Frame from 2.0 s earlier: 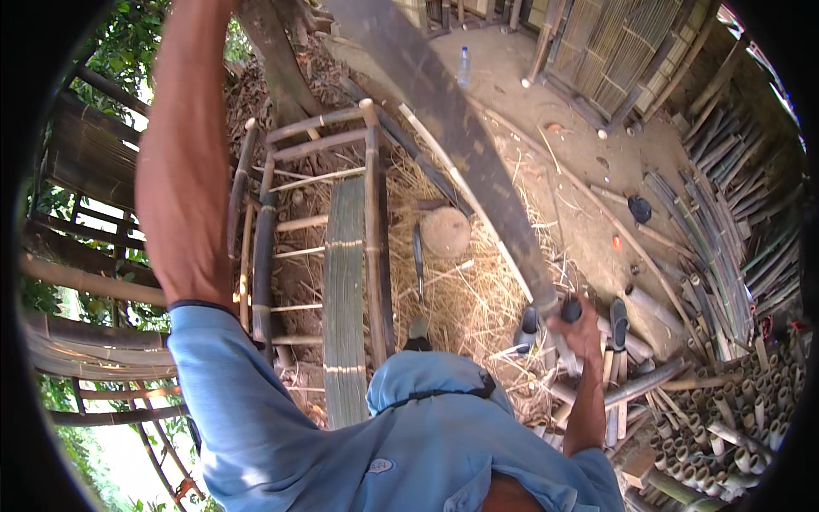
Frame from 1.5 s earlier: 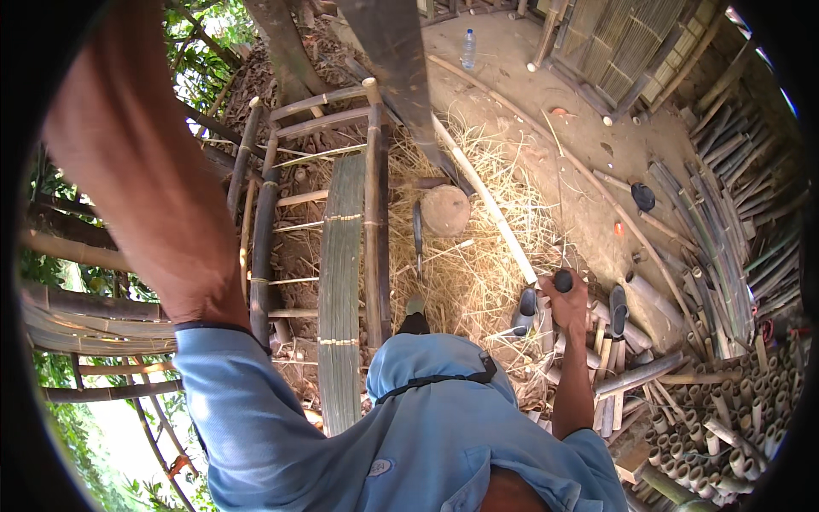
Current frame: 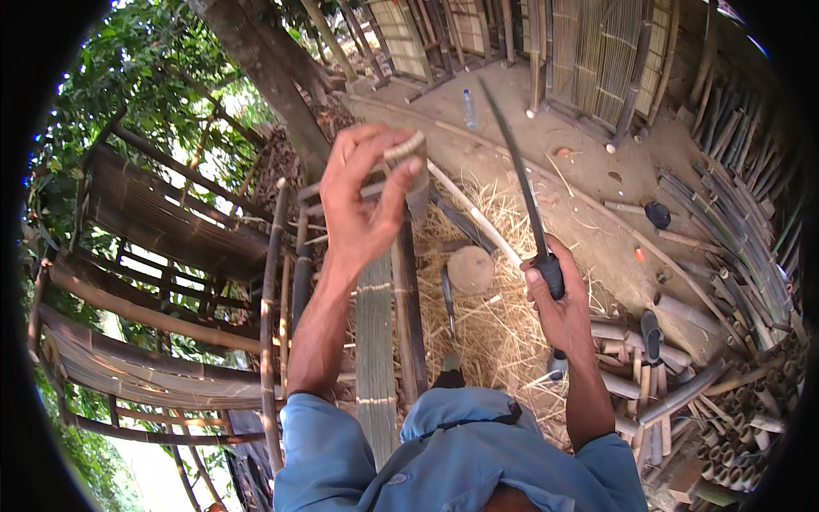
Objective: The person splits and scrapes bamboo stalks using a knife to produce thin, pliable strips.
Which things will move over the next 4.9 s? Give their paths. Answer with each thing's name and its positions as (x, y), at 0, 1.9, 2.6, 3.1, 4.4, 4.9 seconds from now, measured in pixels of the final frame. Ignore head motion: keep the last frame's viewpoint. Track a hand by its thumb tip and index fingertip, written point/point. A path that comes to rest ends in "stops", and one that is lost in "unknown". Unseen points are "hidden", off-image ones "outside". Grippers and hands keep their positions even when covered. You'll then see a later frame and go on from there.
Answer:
machete with black handle: (530, 205) (468, 144) (517, 185) (513, 120) (359, 153) (379, 158)
dark split bamboo slat: (412, 179) (449, 172) (493, 188) (495, 116) (371, 184) (395, 189)
right hand: (528, 273)/(539, 241) (501, 237)/(519, 215) (548, 237)/(549, 231) (511, 173)/(528, 170) (410, 254)/(415, 198) (429, 262)/(436, 206)

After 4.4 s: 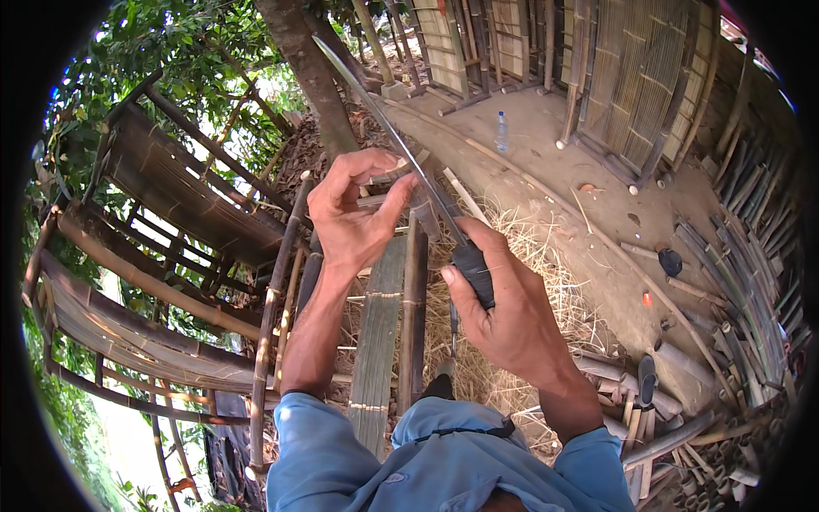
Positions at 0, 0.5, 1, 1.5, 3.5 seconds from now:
machete with black handle: (416, 166) (436, 175) (489, 176) (512, 215) (562, 197)
dark split bamboo slat: (420, 198) (442, 207) (478, 185) (505, 190) (392, 142)
left hand: (409, 180)/(389, 158) (429, 187)/(415, 164) outside (526, 140)/(502, 149) outside
right hand: (451, 276)/(465, 222) (468, 287)/(484, 233) (506, 272)/(527, 248) (523, 261)/(535, 248) (550, 251)/(560, 259)

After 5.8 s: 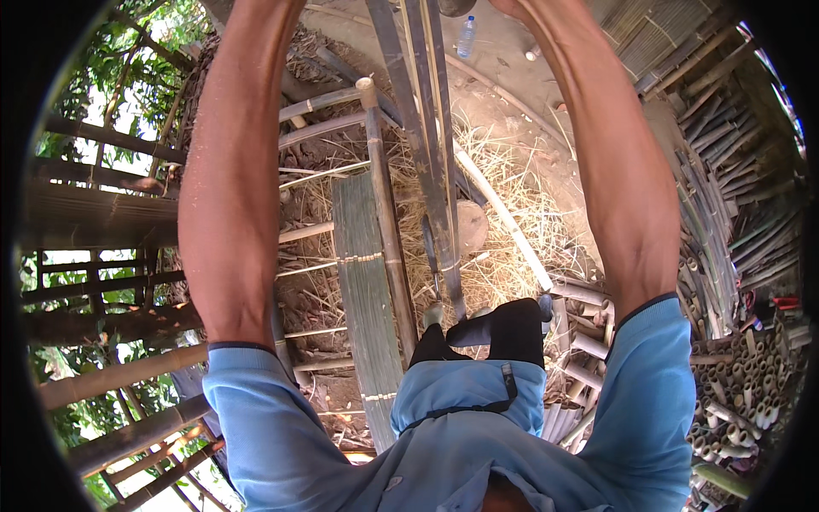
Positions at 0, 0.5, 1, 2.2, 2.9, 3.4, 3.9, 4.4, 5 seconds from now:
machete with black handle: (454, 5) hidden hidden (526, 187) (495, 175) (539, 181) (500, 177) (482, 235) (404, 267)
dark split bamboo slat: (425, 128) (481, 167) (465, 166) (406, 243) (479, 220) (507, 229) (481, 193) (453, 199) (332, 355)
right hand: outside outside (470, 7)/(494, 3) (520, 153)/(522, 163) (467, 171)/(476, 176) (520, 172)/(521, 175) (472, 202)/(487, 195) (464, 273)/(479, 248) (443, 300)/(442, 276)

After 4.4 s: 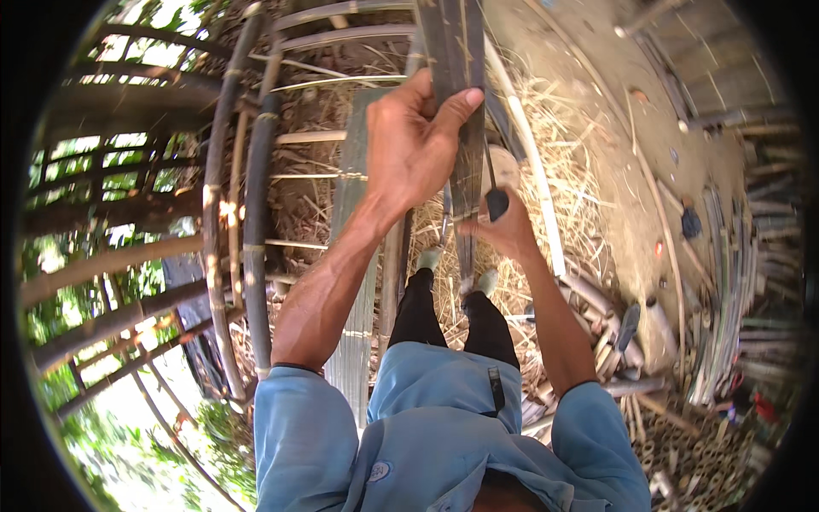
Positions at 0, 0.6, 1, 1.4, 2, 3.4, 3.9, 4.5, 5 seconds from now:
machete with black handle: (494, 189) (393, 202) (362, 256) (320, 241) (395, 234) (548, 161) (541, 159) (569, 222) (589, 249)
dark split bamboo slat: (463, 134) (290, 283) (359, 292) (352, 226) (340, 255) hidden hidden hidden hidden
pale split bamboo slat: (531, 147) (531, 147) (531, 147) (531, 147) (531, 147) (531, 147) (526, 120) (550, 134) (572, 99)
left hand: (469, 97)/(465, 97) (257, 298)/(270, 303) (350, 290)/(350, 301) (321, 315)/(329, 330) (327, 310)/(326, 324) (407, 307)/(402, 306) (414, 299)/(409, 301) (521, 185)/(509, 187) (535, 132)/(563, 151)
right hand: (457, 229)/(486, 204) (428, 253)/(435, 224) (377, 277)/(367, 240) (354, 256)/(357, 231) (420, 263)/(435, 244) (541, 186)/(550, 183) (535, 182)/(547, 180) (557, 222)/(566, 226) (577, 260)/(584, 252)

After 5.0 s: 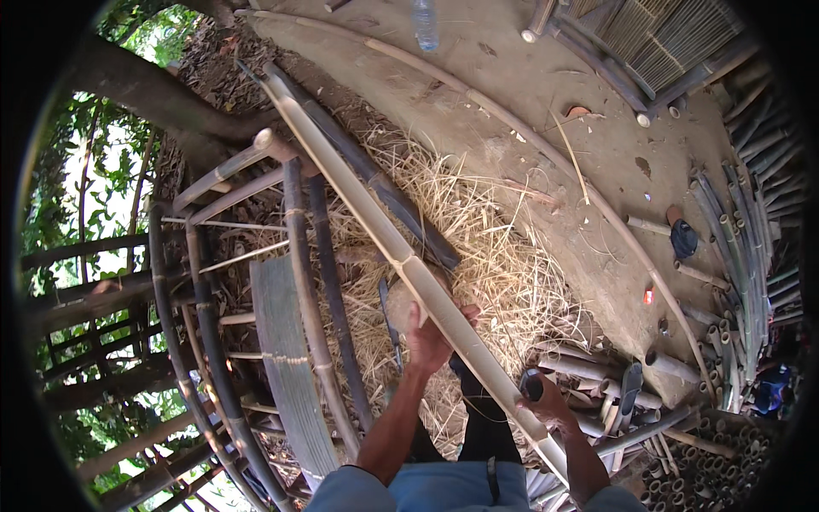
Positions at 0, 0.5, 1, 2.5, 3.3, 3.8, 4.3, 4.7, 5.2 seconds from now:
machete with black handle: (531, 383) (491, 394) (485, 468) outside (394, 493) (432, 483) outside hidden outside
pale split bamboo slat: (416, 275) (281, 359) (235, 480) outside outside (164, 475) (197, 506) outside outside
left hand: (407, 303)/(458, 302) (67, 402)/(90, 399) unknown
right hand: (513, 406)/(527, 385) (493, 444)/(513, 430) (474, 493)/(496, 475) outside (407, 509)/(418, 497) (445, 511)/(460, 498) outside outside outside

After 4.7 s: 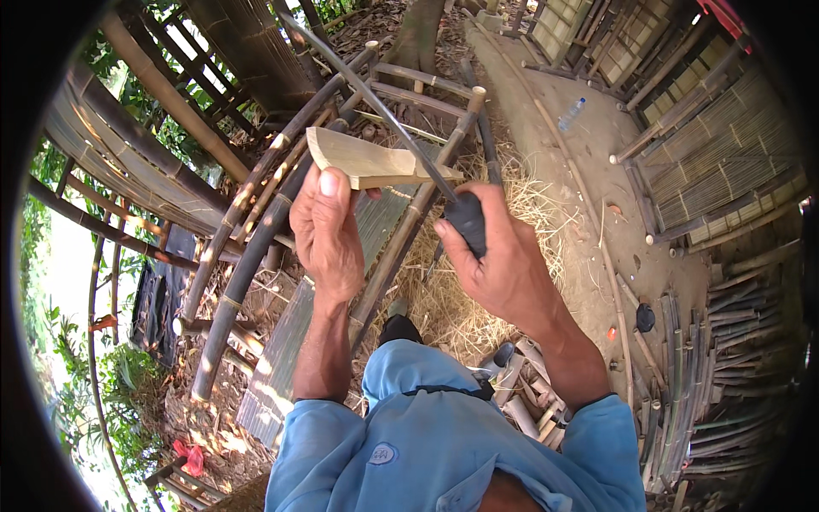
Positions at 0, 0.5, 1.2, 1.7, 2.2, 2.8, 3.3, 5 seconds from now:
machete with black handle: (399, 131) (412, 162) (415, 181) (519, 202) (665, 198) (687, 194) (696, 184) (671, 224)
pale split bamboo slat: (377, 161) (384, 168) (397, 177) (469, 100) (617, 152) (606, 185) (619, 217) (653, 191)
left hand: (319, 183)/(353, 149) (333, 185)/(365, 175) (342, 190)/(364, 184) (457, 99)/(446, 46) (621, 174)/(630, 152) (608, 197)/(620, 178) (615, 230)/(621, 211) (647, 201)/(660, 185)
right hand: (444, 228)/(464, 195) (449, 236)/(472, 210) (454, 242)/(473, 221) (509, 255)/(514, 255) (616, 274)/(624, 259) (635, 278)/(653, 251) (636, 248)/(657, 230) (620, 307)/(661, 278)

